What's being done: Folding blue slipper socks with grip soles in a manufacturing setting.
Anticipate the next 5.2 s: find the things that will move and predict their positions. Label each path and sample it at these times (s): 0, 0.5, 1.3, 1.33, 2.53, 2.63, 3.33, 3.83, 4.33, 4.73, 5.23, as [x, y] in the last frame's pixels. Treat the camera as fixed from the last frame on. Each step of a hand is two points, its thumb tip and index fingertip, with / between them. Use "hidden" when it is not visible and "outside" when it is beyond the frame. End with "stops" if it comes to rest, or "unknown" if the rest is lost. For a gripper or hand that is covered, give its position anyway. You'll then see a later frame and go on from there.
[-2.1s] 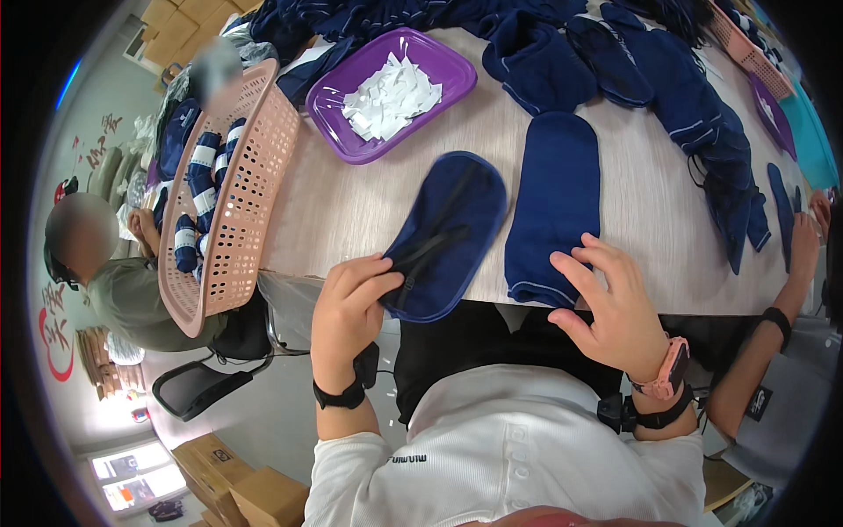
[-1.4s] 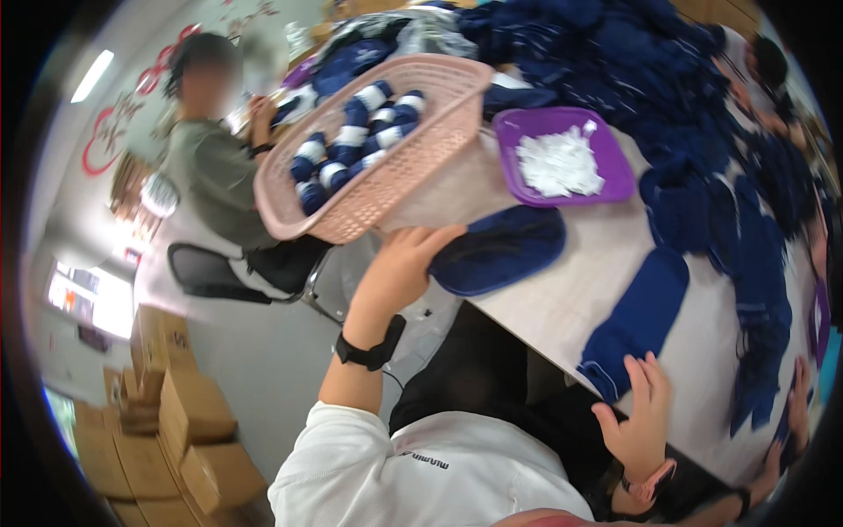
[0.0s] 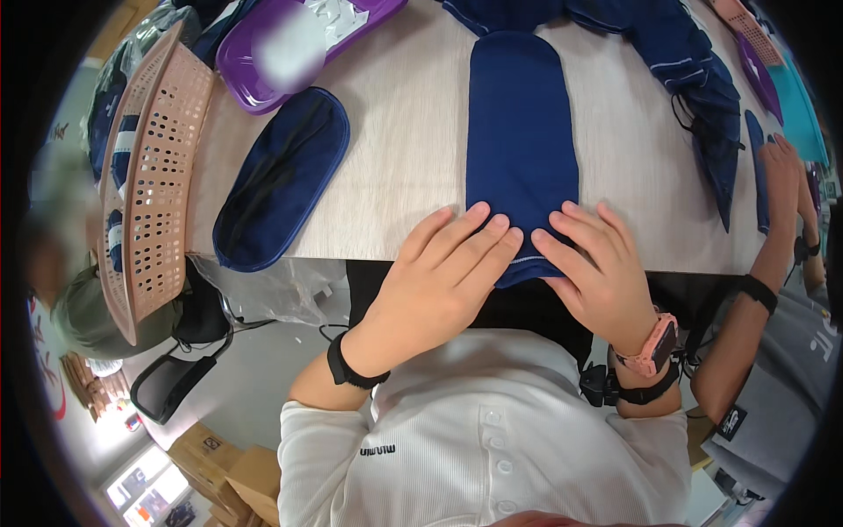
blue slipper socks with grip soles: [522, 155] [522, 155] [522, 155] [522, 155] [527, 162] [524, 165] [525, 164] [509, 185] [613, 312] [557, 165] [550, 191]
left hand: [477, 277]/[513, 235] [460, 267]/[506, 236] [478, 269]/[498, 259] [479, 269]/[497, 259] [485, 274]/[508, 263] [487, 273]/[509, 263] [480, 275]/[510, 261] [507, 314]/[499, 282] [459, 313]/[468, 274] [444, 74]/outside [488, 329]/[504, 246]
right hand: [553, 277]/[539, 240] [556, 275]/[537, 243] [616, 102]/[622, 84] [601, 93]/[606, 77] [567, 48]/[578, 51] [562, 49]/[573, 53] [558, 67]/[563, 45] [508, 311]/[500, 259] [679, 349]/[737, 285] [648, 217]/[646, 191] [566, 349]/[606, 329]

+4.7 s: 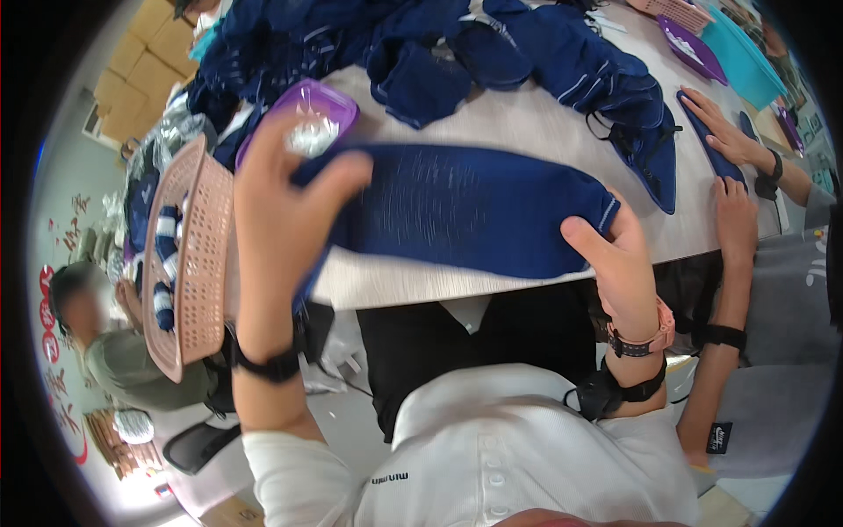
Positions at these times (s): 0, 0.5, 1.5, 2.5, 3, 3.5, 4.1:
blue slipper socks with grip soles: [461, 211] [496, 234] [476, 258] [482, 212] [491, 215] [472, 218] [463, 222]
left hand: [368, 175]/[327, 130] [458, 350]/[452, 280] [454, 326]/[469, 314] [462, 321]/[470, 297] [461, 338]/[456, 296] [460, 325]/[485, 283] [456, 323]/[479, 283]
right hand: [557, 226]/[564, 207] [532, 358]/[575, 338] [491, 163]/[506, 146] [466, 128]/[477, 104] [488, 121]/[499, 120] [479, 108]/[486, 111] [460, 101]/[484, 102]

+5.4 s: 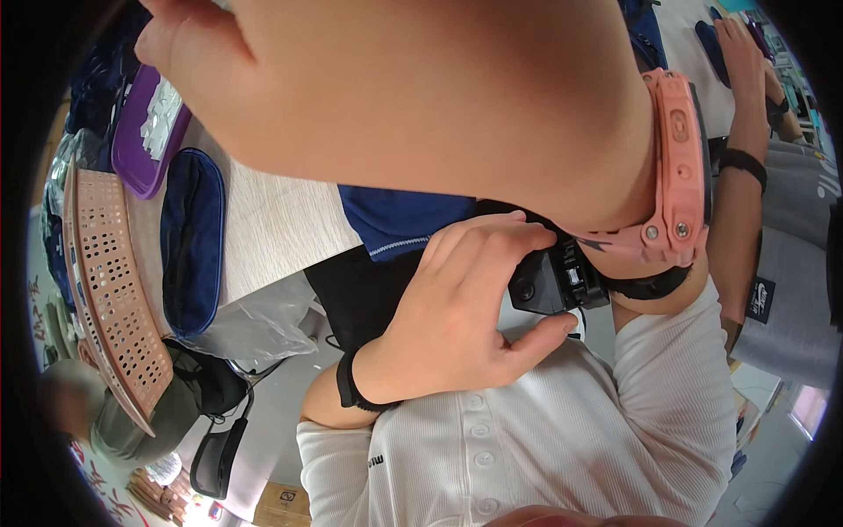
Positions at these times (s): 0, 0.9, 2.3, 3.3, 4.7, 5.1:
blue slipper socks with grip soles: [399, 204] [399, 204] [399, 204] [399, 204] [407, 116] [407, 117]
left hand: [550, 318]/[543, 235] [448, 262]/[415, 182] [419, 238]/[434, 202] [416, 234]/[436, 197] [422, 224]/[438, 204] [421, 224]/[438, 206]
right hand: [475, 19]/[513, 17] outside outside outside outside [411, 2]/outside

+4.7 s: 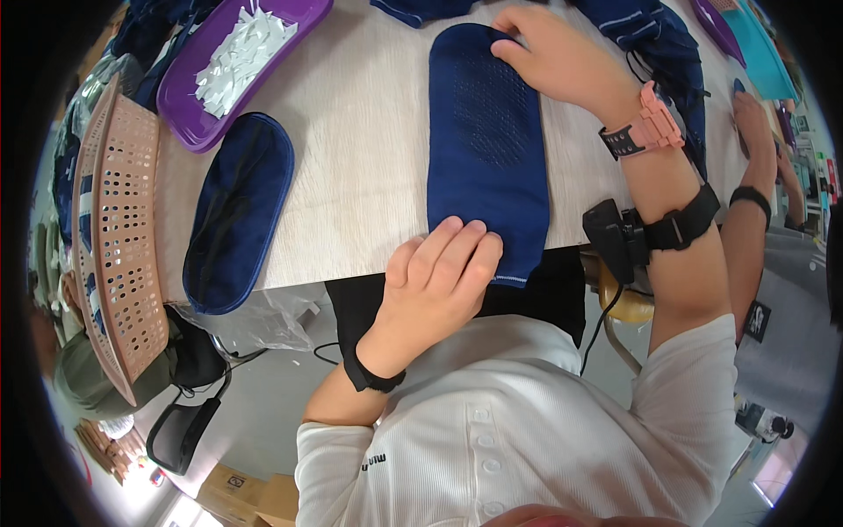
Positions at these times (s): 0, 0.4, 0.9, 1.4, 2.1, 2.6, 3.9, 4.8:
navy eye mask with black straps: [237, 211] [237, 211] [237, 211] [237, 211] [237, 211] [237, 211] [237, 211] [356, 203]
left hand: [470, 254]/[492, 240] [469, 254]/[492, 241] [467, 255]/[489, 240] [467, 266]/[495, 241] [464, 263]/[494, 237] [458, 261]/[488, 235] [352, 259]/[334, 206] [241, 264]/[237, 233]
right hand: [495, 39]/[502, 28] [509, 47]/[509, 31] [494, 33]/[491, 23] [500, 40]/[527, 52] [492, 37]/[517, 54] outside/[542, 9] [501, 278]/[480, 196] [525, 300]/[527, 174]

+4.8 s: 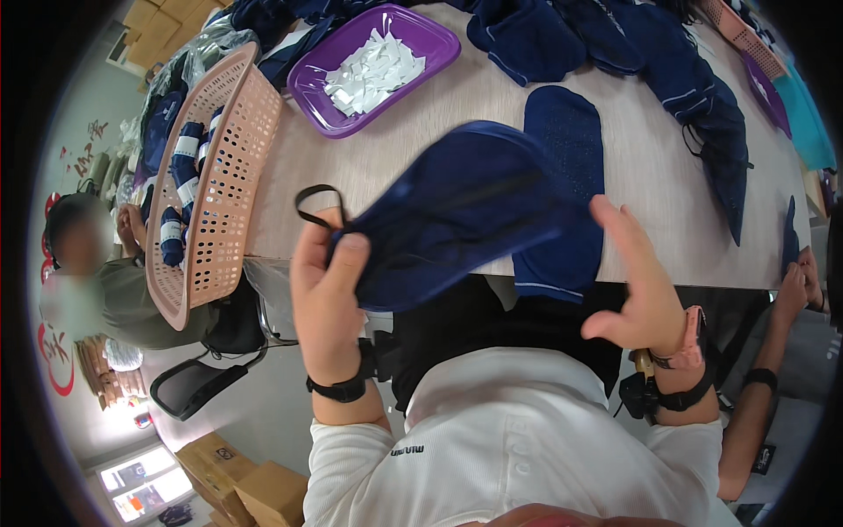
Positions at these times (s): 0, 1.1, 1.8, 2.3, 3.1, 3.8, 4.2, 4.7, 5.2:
navy eye mask with black straps: [454, 215] [560, 235] [565, 240] [561, 229] [556, 213] [536, 206] [538, 203] [532, 199] [500, 205]
left hand: [352, 233]/[352, 210] [545, 254]/[548, 209] [453, 208]/[448, 178] [533, 262]/[555, 233] [547, 263]/[548, 225] [548, 262]/[557, 234] [552, 265]/[561, 242] [541, 262]/[556, 245] [490, 234]/[497, 233]
right hand: [573, 320]/[590, 215] [573, 261]/[552, 246] [587, 262]/[561, 241] [579, 256]/[575, 220] [569, 238]/[576, 217] [568, 248]/[569, 232] [569, 254]/[570, 247] [571, 259]/[556, 241] [580, 199]/[581, 167]

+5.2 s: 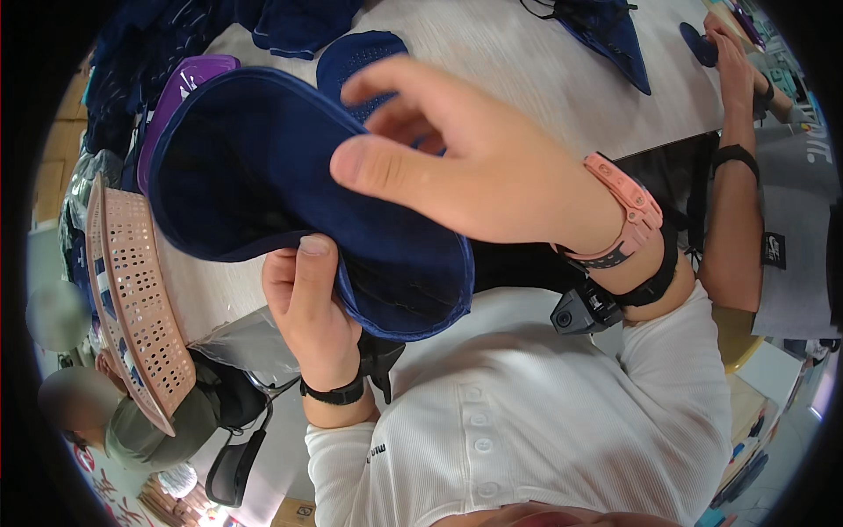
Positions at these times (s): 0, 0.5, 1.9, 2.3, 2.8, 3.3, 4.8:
navy eye mask with black straps: [314, 200] [367, 157] [406, 151] [426, 156] [382, 155] [376, 141] [376, 141]
left hand: [306, 241]/[321, 231] [324, 186]/[313, 171] [451, 270]/[423, 198] [444, 258]/[430, 200] [445, 257]/[428, 198] [438, 246]/[459, 205] [454, 245]/[374, 157]
right hand: [352, 159]/[375, 109] [380, 121]/[408, 126] [460, 109]/[460, 62] [467, 101]/[459, 69] [459, 82]/[451, 58] [428, 39]/[433, 27] [442, 89]/[453, 66]

